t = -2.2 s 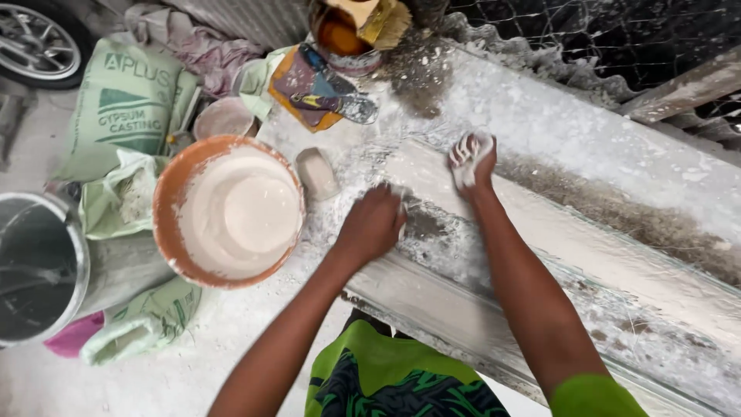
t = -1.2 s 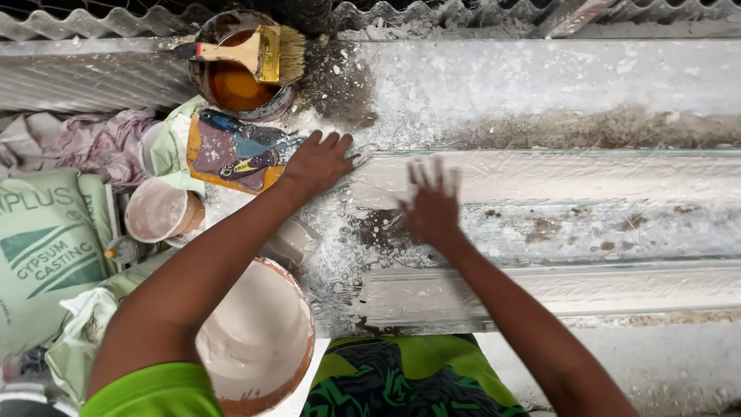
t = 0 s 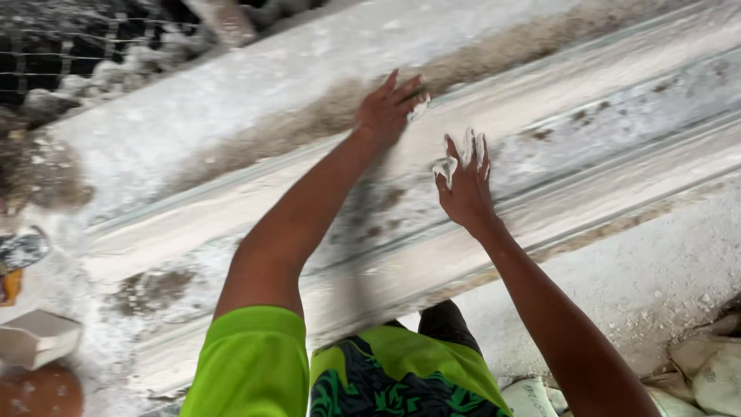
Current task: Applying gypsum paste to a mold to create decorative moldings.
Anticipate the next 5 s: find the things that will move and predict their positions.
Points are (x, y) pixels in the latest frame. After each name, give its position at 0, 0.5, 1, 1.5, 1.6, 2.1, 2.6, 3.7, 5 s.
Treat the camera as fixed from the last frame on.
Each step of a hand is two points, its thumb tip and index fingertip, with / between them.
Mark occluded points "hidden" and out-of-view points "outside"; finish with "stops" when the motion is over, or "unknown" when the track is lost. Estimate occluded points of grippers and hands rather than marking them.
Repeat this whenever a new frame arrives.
left hand: (407, 113)/(428, 95) (508, 11)/outside outside outside outside outside outside outside outside
right hand: (436, 174)/(448, 135) (595, 109)/(625, 66) outside outside outside outside outside outside outside

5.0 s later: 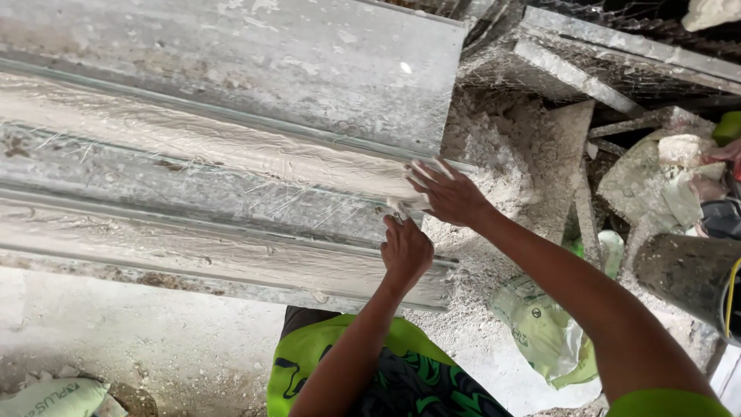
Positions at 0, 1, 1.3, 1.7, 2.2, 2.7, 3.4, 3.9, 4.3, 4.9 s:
left hand: (417, 237)/(407, 229) (214, 192)/(214, 192) (113, 159)/(116, 159) outside outside outside outside outside outside outside
right hand: (419, 209)/(409, 175) (195, 175)/(163, 145) (90, 138)/(58, 109) outside outside outside outside outside outside (68, 160)/(66, 111)

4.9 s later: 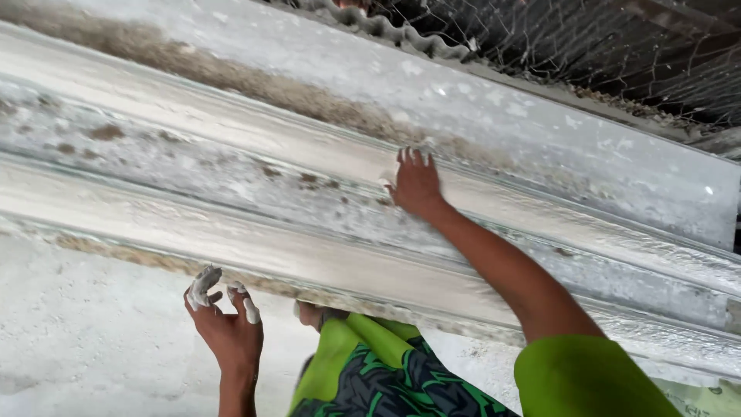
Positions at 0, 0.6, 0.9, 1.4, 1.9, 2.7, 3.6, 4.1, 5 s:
left hand: (235, 293)/(215, 272) (396, 382)/(378, 369) (508, 377)/(491, 363) (657, 404)/(658, 384) (668, 403)/(655, 385) (658, 392)/(644, 371) (554, 359)/(538, 337) (568, 328)/(558, 302) (668, 328)/(658, 307)
right hand: (386, 186)/(401, 152) (570, 232)/(587, 201) (639, 254)/(654, 225) (734, 283)/outside (714, 238)/(710, 241) (740, 249)/(725, 234) (576, 236)/(555, 213) (608, 243)/(617, 223) (679, 247)/(685, 239)

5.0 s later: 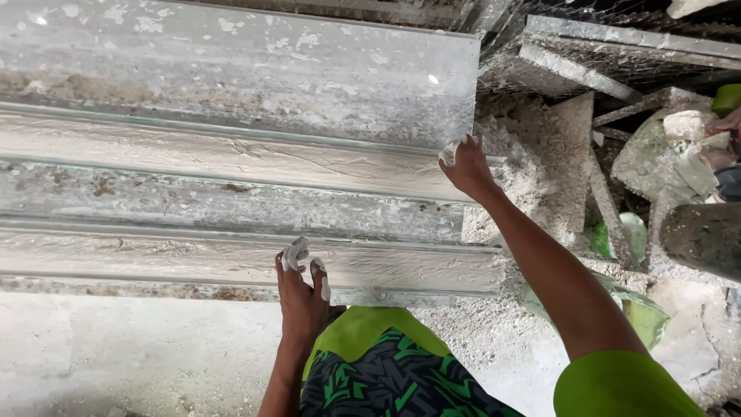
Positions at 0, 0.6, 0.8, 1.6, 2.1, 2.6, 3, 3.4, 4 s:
left hand: (317, 265)/(304, 246) (322, 272)/(308, 251) (324, 273)/(310, 255) (324, 285)/(308, 265) (284, 317)/(257, 300) (120, 392)/(83, 388) outside outside outside
right hand: (442, 163)/(449, 152) (463, 197)/(461, 177) (479, 195)/(489, 168) (479, 206)/(494, 183) (349, 194)/(329, 161) (157, 192)/(123, 164) (28, 190)/outside outside outside

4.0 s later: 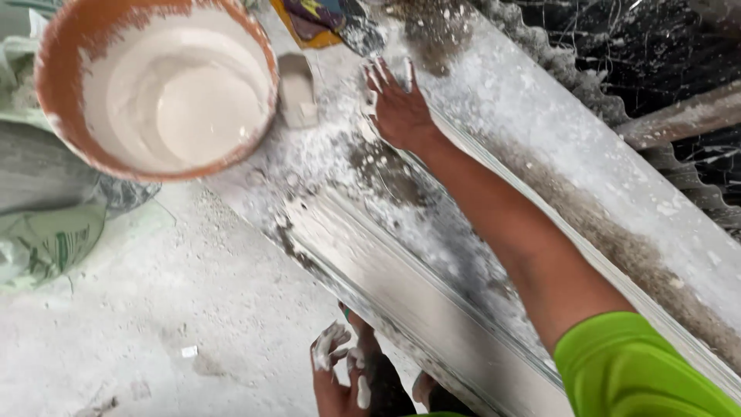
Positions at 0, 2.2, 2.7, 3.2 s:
right hand: (371, 118)/(372, 75) outside outside outside

